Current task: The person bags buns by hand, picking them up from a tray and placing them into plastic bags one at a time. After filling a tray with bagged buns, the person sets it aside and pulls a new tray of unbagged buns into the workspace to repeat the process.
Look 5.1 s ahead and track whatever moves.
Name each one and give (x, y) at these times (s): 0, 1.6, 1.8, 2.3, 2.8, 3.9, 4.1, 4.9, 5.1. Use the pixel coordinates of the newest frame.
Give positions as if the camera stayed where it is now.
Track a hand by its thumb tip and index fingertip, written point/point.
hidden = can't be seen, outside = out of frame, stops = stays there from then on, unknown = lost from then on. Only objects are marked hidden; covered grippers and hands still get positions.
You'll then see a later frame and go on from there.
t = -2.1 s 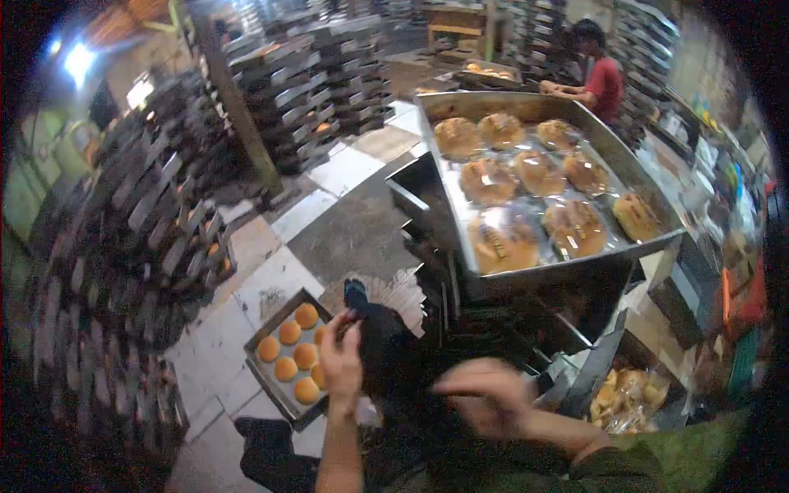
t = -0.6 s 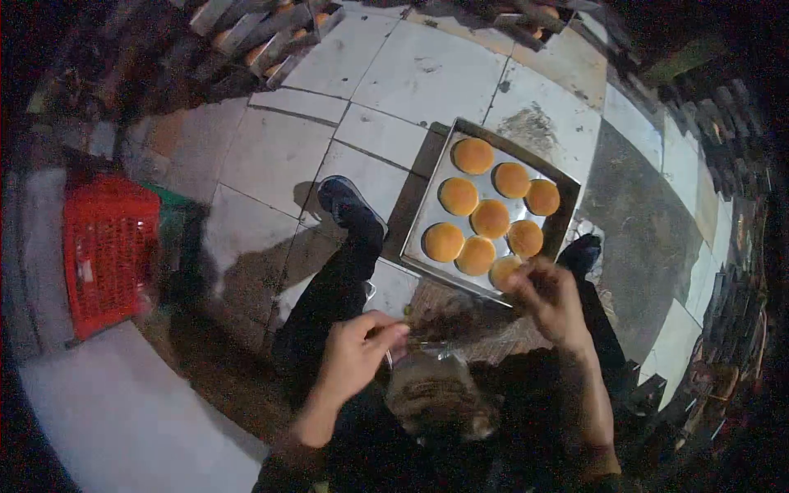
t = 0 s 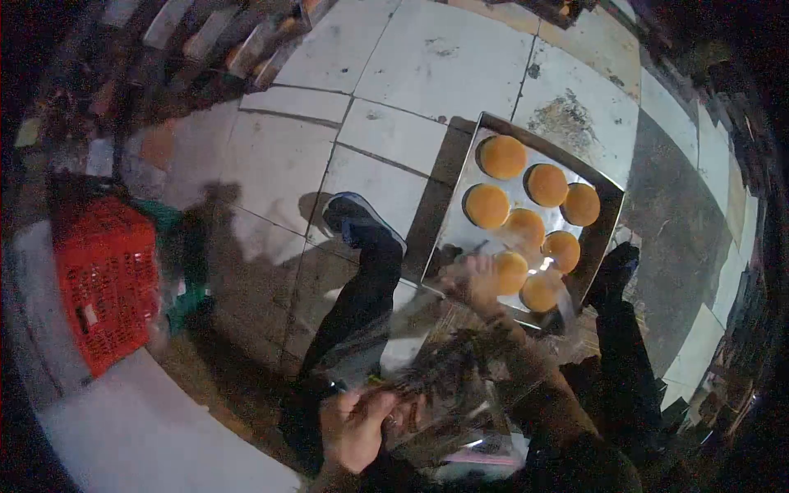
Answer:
round golden bun: (461, 274) (362, 479) (369, 489) outside (417, 487) (405, 470) (475, 354) (476, 245) (476, 245)
clear printed plastic bag: (438, 364) (414, 361) (417, 373) (551, 421) (436, 447) (408, 455) (476, 343) (476, 245) (476, 245)
left hand: (380, 389)/(392, 395) outside outside outside outside outside outside outside/(437, 492) (421, 487)/(432, 478)
right hand: (462, 266)/(464, 259) outside outside outside outside outside outside/(480, 481) outside/(470, 491) (475, 492)/(472, 482)

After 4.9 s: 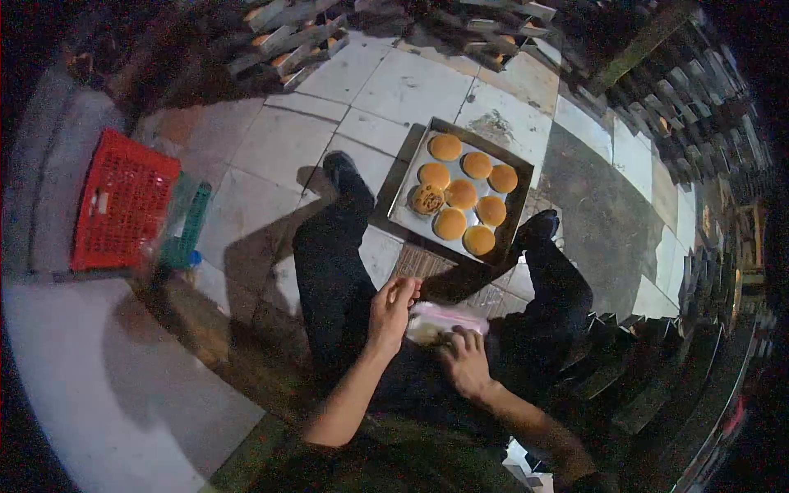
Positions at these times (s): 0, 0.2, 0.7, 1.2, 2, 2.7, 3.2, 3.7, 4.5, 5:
round golden bun: (450, 223) (450, 223) (450, 223) (450, 223) (442, 227) (509, 263) (419, 256) (406, 235) (430, 319) (392, 349)
clear printed plastic bag: hidden (437, 330) (444, 325) (449, 283) (417, 280) (475, 249) (418, 269) (417, 244) (430, 314) (403, 339)
left hand: (406, 279)/(414, 283) (401, 271)/(408, 273) (432, 284)/(435, 276) (422, 242)/(416, 245) (402, 219)/(406, 230) (402, 237)/(375, 210) (374, 260)/(399, 214) (337, 216)/(382, 200) (352, 326)/(366, 312) (332, 357)/(322, 351)
right hand: (451, 355)/(444, 337) (449, 348)/(443, 330) (450, 329)/(449, 320) (495, 230)/(494, 235) (449, 209)/(451, 207) (526, 273)/(534, 245) (399, 388)/(405, 309) (444, 319)/(450, 307) (440, 332)/(450, 284) (384, 362)/(387, 356)

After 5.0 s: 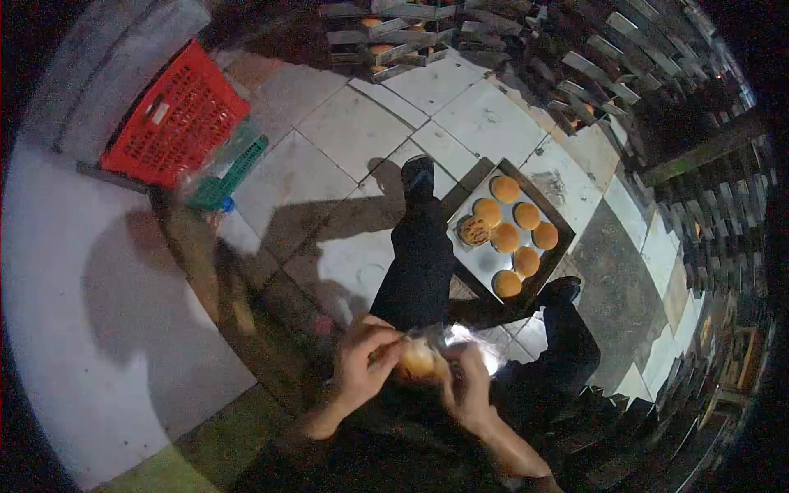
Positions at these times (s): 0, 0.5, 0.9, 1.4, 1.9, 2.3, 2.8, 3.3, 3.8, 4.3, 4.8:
round golden bun: (417, 360) (396, 311) (429, 300) (485, 265) stops
round golden bun: (507, 283) (507, 283) (507, 283) (507, 283) (507, 283) (507, 283) (509, 281) (544, 270) (568, 317) (489, 333) (463, 271)
clear printed plastic bag: (422, 354) (395, 310) (427, 300) (485, 265) stops
clear printed plastic bag: hidden hidden hidden hidden (487, 345) (532, 284) (497, 269) (523, 284) (556, 301) (500, 343) (467, 283)
left hand: (405, 355)/(396, 347) (372, 313)/(374, 320) (339, 391)/(351, 375) (435, 332)/(437, 339) (477, 356)/(481, 338) (507, 280)/(508, 280) (478, 270)/(470, 271) (496, 269)/(487, 273) (476, 271)/(453, 245) (466, 311)/(483, 268) (425, 242)/(477, 233)
right hand: (445, 371)/(450, 367) (465, 332)/(459, 340) (473, 336)/(494, 306) (467, 376)/(471, 356) (507, 346)/(507, 331) (571, 253)/(564, 259) (505, 272)/(514, 268) (563, 257)/(547, 256) (564, 341)/(567, 320) (468, 437)/(500, 363) (494, 351)/(501, 345)

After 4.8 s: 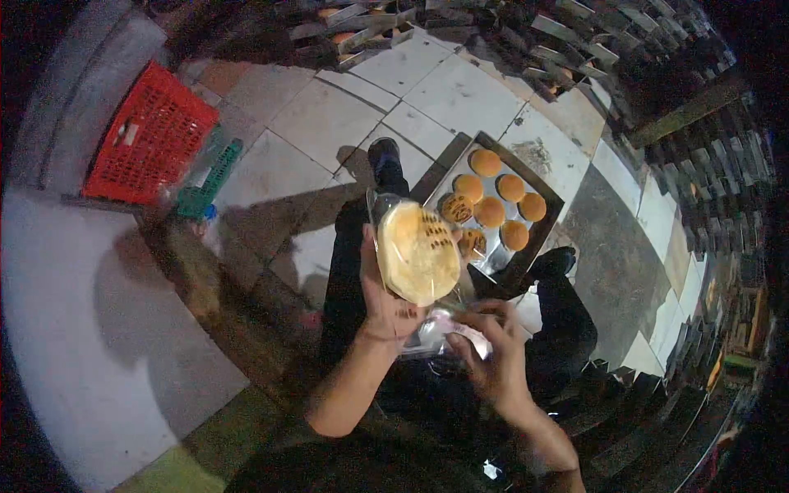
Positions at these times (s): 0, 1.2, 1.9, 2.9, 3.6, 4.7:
round golden bun: (418, 253) (426, 290) (417, 273) (399, 267) (408, 337) (468, 280)
clear printed plastic bag: (419, 265) (427, 296) (411, 277) (392, 270) (408, 329) (467, 280)
left hand: (368, 226)/(426, 210) (364, 233)/(407, 208) (343, 236)/(386, 199) (324, 255)/(386, 226) (370, 309)/(367, 308) (266, 327)/(294, 312)
right hand: (459, 338)/(466, 331) (465, 378)/(471, 365) (473, 406)/(483, 385) (538, 388)/(586, 299) (452, 326)/(451, 318) (469, 288)/(495, 256)

